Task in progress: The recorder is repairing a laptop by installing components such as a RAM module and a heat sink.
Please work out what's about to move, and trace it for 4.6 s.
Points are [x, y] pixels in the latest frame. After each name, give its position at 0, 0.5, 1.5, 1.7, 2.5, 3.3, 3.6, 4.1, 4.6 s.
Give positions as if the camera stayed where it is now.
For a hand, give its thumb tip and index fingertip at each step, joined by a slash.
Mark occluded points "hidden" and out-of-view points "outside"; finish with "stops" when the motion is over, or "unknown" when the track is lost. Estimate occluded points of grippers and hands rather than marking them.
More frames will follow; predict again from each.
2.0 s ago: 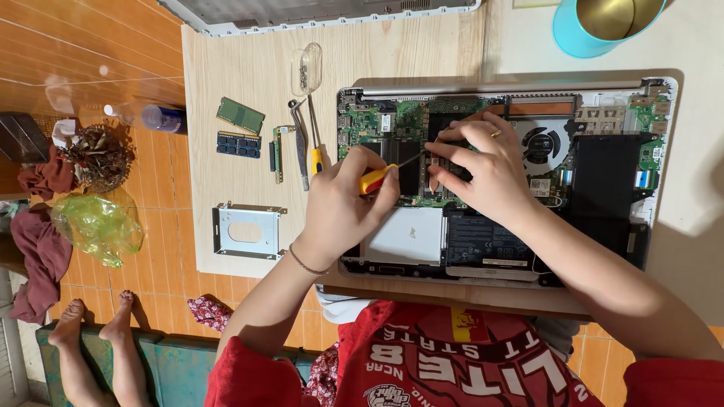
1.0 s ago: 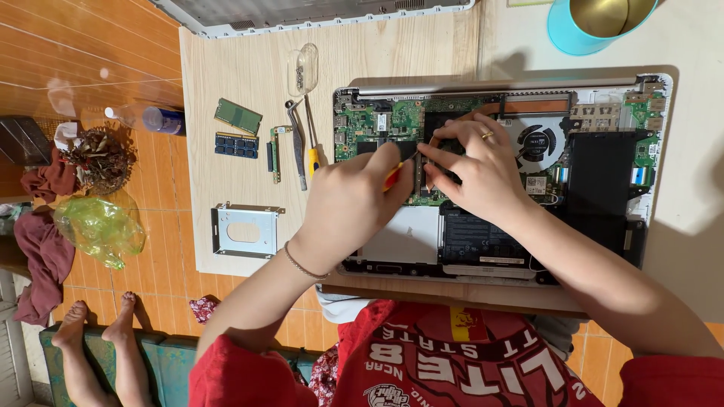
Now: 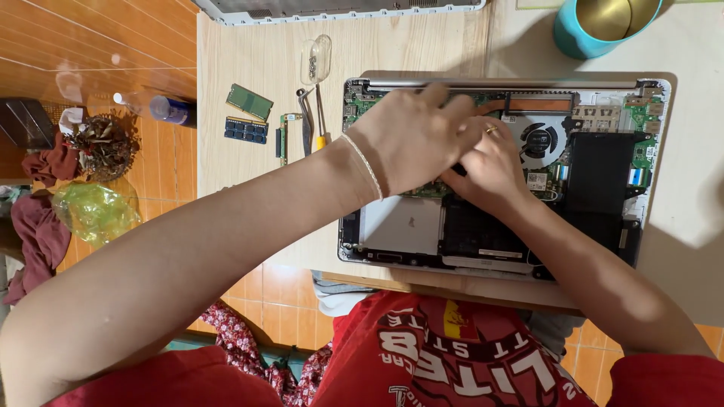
left hand: [445, 149]/[453, 136] [443, 128]/[469, 84] [447, 149]/[477, 133] [465, 130]/[488, 96] [446, 148]/[500, 129] [443, 165]/[478, 160] [444, 145]/[463, 102] [441, 136]/[477, 113] [398, 164]/[410, 164]
right hand: [435, 168]/[441, 141] [438, 169]/[442, 145] [438, 168]/[442, 139] [440, 170]/[441, 143] [440, 168]/[440, 142] [439, 163]/[439, 139] [439, 162]/[443, 137] [443, 163]/[444, 136] [448, 156]/[451, 135]

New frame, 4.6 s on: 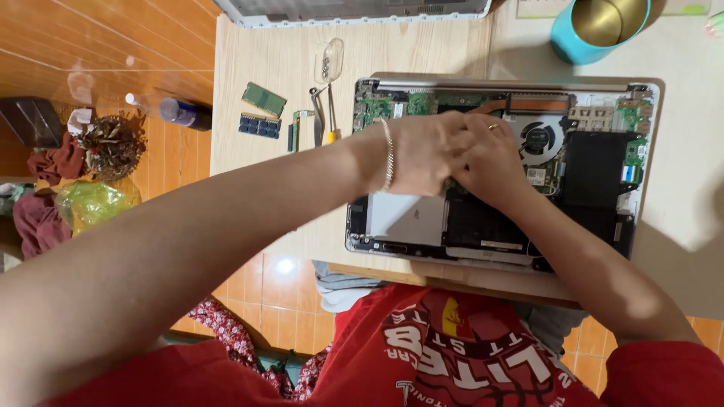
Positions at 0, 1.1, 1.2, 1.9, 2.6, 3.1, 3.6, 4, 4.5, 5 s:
red and yellow screwdriver: hidden [225, 219] [233, 210] [411, 212] [455, 219] [451, 219] [405, 203] [389, 185] [378, 172] [394, 149]
teal tin cup with gold interior: [598, 25] [586, 38] [585, 39] [504, 155] [502, 159] [500, 160] [539, 104] [597, 24] [593, 30] [593, 30]
left hand: [402, 167]/[413, 167] [235, 226]/[228, 215] [242, 216]/[234, 204] [396, 223]/[384, 206] [462, 234]/[445, 221] [457, 234]/[440, 221] [391, 206]/[385, 203] [373, 185]/[370, 186] [358, 169]/[357, 175] [379, 142]/[377, 149]
right hand: [448, 162]/[451, 143] [568, 64]/[620, 12] [561, 66]/[614, 15] [476, 187]/[525, 132] [484, 185]/[519, 146] [477, 186]/[517, 146] [506, 142]/[581, 74] [561, 57]/outside [475, 134]/[463, 124] [476, 141]/[460, 136]

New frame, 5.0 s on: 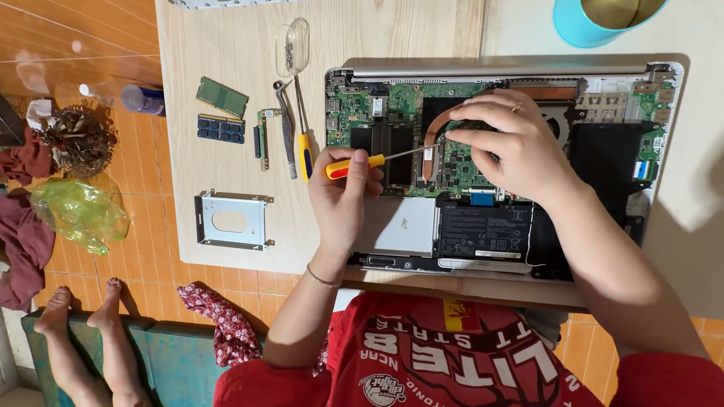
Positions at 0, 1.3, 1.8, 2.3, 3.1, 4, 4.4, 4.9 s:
red and yellow screwdriver: [378, 161] [376, 158] [375, 158] [375, 159] [368, 158] [383, 158] [393, 156] [395, 155]
left hand: [360, 155]/[359, 159] [357, 153]/[358, 158] [357, 154]/[357, 159] [358, 153]/[359, 159] [350, 155]/[351, 159] [378, 154]/[364, 155] [399, 150]/[384, 150] [403, 150]/[386, 149]
right hand: [470, 143]/[451, 139] [469, 150]/[449, 143] [470, 152]/[446, 144] [470, 151]/[448, 143] [460, 160]/[442, 149] [457, 146]/[450, 141] stops

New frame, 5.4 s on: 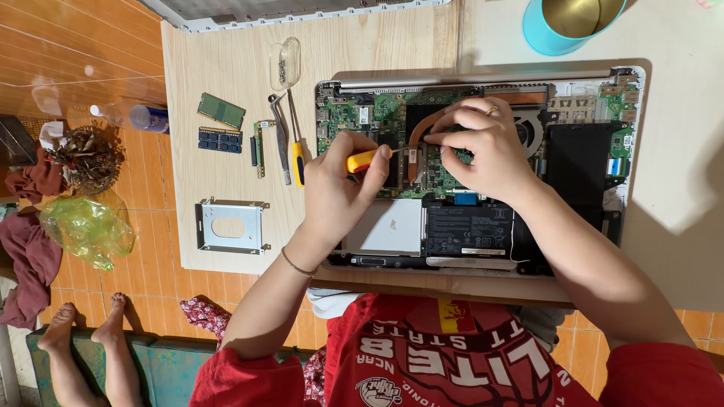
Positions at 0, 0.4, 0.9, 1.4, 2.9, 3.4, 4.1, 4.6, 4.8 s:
left hand: [387, 150]/[371, 152] [392, 153]/[376, 155] [402, 164]/[385, 160] [401, 163]/[386, 157] [406, 150]/[387, 146] [418, 159]/[423, 138] [447, 168]/[479, 151] [421, 161]/[427, 145] [412, 153]/[410, 152]

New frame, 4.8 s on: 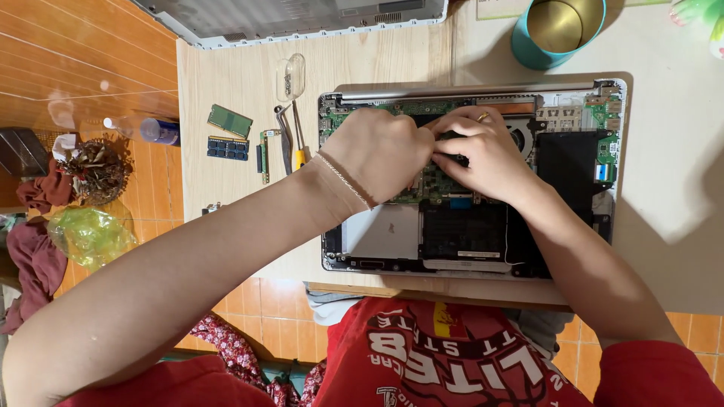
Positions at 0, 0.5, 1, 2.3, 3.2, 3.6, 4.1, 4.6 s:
left hand: [406, 155]/[404, 154] [405, 155]/[403, 157] [428, 153]/[430, 161] [446, 176]/[463, 169] [420, 166]/[420, 161] [448, 168]/[457, 156] [415, 151]/[416, 148] [384, 169]/[399, 158]
right hand: [437, 163]/[432, 152] [436, 162]/[430, 151] [441, 165]/[438, 155] [442, 167]/[437, 144] [436, 168]/[433, 152] [440, 167]/[434, 145] [444, 165]/[440, 149] [460, 132]/[455, 107]

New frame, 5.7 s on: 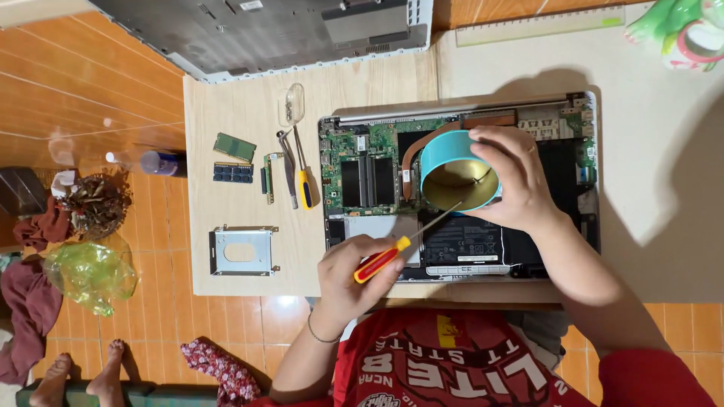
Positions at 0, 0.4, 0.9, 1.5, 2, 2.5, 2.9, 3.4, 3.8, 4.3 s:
red and yellow screwdriver: [405, 242] [411, 237] [410, 230] [362, 227] [363, 229] [365, 231] [368, 232] stops
teal tin cup with gold interior: [460, 172] [461, 176] [464, 176] [514, 65] [512, 49] stops
left hand: [401, 259]/[384, 245] [415, 246]/[399, 242] [414, 240]/[399, 234] [351, 233]/[348, 231] [358, 235]/[352, 233] [362, 237]/[355, 234] [365, 239]/[357, 235] [369, 241]/[360, 236] stops
right hand: [449, 200]/[474, 145] [450, 206]/[474, 162] [451, 208]/[473, 164] [490, 105]/[552, 46] [468, 110]/[488, 73] [421, 185]/[414, 176] [419, 198]/[413, 176] stops

